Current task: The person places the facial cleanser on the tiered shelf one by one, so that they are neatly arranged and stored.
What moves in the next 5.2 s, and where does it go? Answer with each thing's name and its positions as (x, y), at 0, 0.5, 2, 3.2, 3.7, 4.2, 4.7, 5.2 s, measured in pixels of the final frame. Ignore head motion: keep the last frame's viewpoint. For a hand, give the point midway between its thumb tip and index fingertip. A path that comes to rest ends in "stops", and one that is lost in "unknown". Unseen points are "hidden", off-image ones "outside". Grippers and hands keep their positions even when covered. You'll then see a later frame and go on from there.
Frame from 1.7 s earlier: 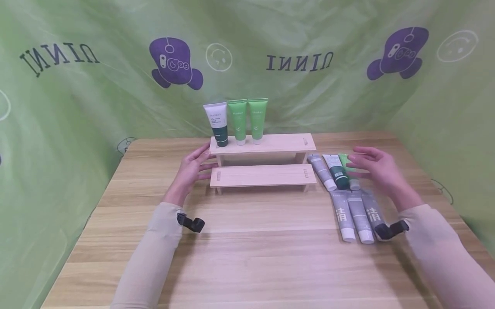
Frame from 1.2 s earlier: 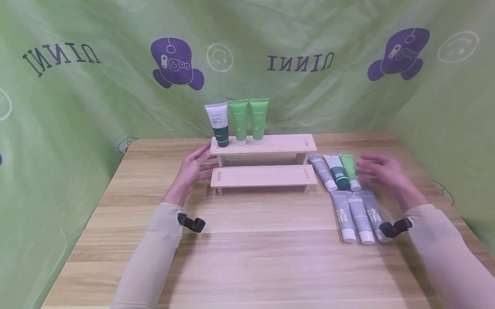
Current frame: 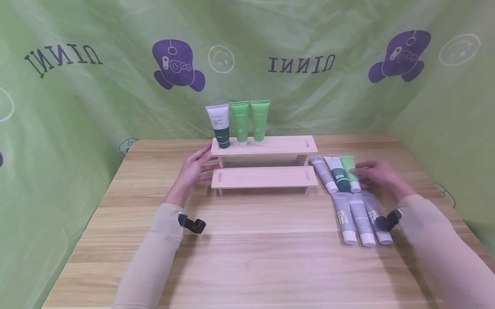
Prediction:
light green cleanser tube: (351, 173) (350, 173) (342, 154) (284, 124) (281, 124) stops
right hand: (356, 170) (354, 170) (346, 150) (288, 123) (284, 122) (283, 121) (291, 122) (325, 128)

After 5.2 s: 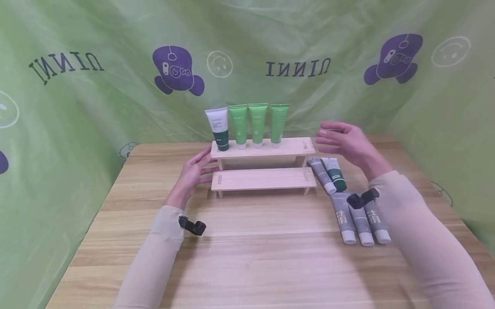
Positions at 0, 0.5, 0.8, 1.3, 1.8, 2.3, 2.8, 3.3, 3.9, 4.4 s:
white and dark green cleanser tube: (335, 174) (335, 174) (335, 174) (335, 174) (336, 174) (336, 174) (337, 172) (342, 164) (334, 136) (313, 126)
right hand: (322, 130) (344, 148) (345, 158) (341, 169) (336, 172) (336, 171) (340, 169) (346, 158) (339, 134) (318, 123)

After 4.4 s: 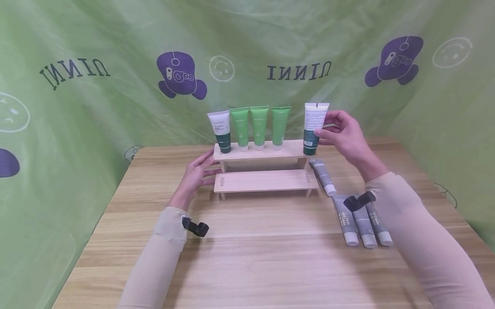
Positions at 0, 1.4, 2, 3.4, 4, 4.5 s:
white and dark green cleanser tube: (313, 128) (302, 127) stops
right hand: (319, 125) (308, 124) (318, 124) (333, 168) (325, 174) (326, 174)

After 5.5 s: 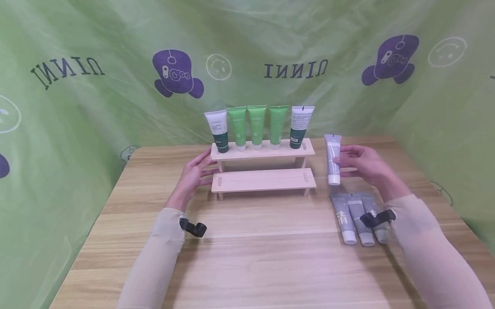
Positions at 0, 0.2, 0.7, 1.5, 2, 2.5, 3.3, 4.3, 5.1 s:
plain gray cleanser tube: (333, 159) (328, 158) (290, 165) (237, 166) (226, 166) stops
right hand: (338, 155) (333, 155) (294, 162) (240, 165) (227, 165) (225, 164) (225, 164) (278, 174) (371, 194)

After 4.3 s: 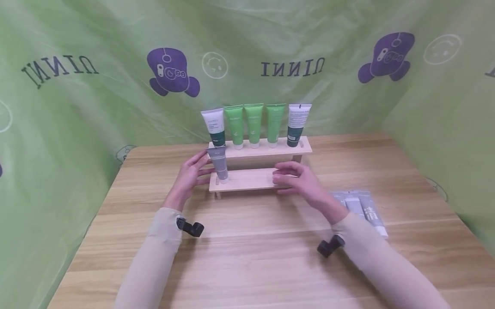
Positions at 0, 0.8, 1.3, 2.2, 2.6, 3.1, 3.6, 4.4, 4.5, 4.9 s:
gray cleanser tube with white lettering: (372, 215) (372, 215) (372, 215) (369, 213) (371, 213) (372, 212) (360, 203) (294, 181) (285, 178) (260, 169)
right hand: (275, 173) (369, 192) (386, 202) (373, 205) (373, 205) (377, 204) (365, 193) (296, 173) (288, 170) (263, 161)

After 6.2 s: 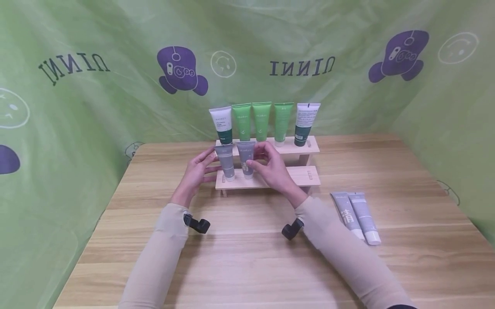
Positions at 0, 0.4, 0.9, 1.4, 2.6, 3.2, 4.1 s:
right hand: (250, 156) (249, 157) (253, 158) (279, 167) (369, 202) (375, 209) (366, 208)

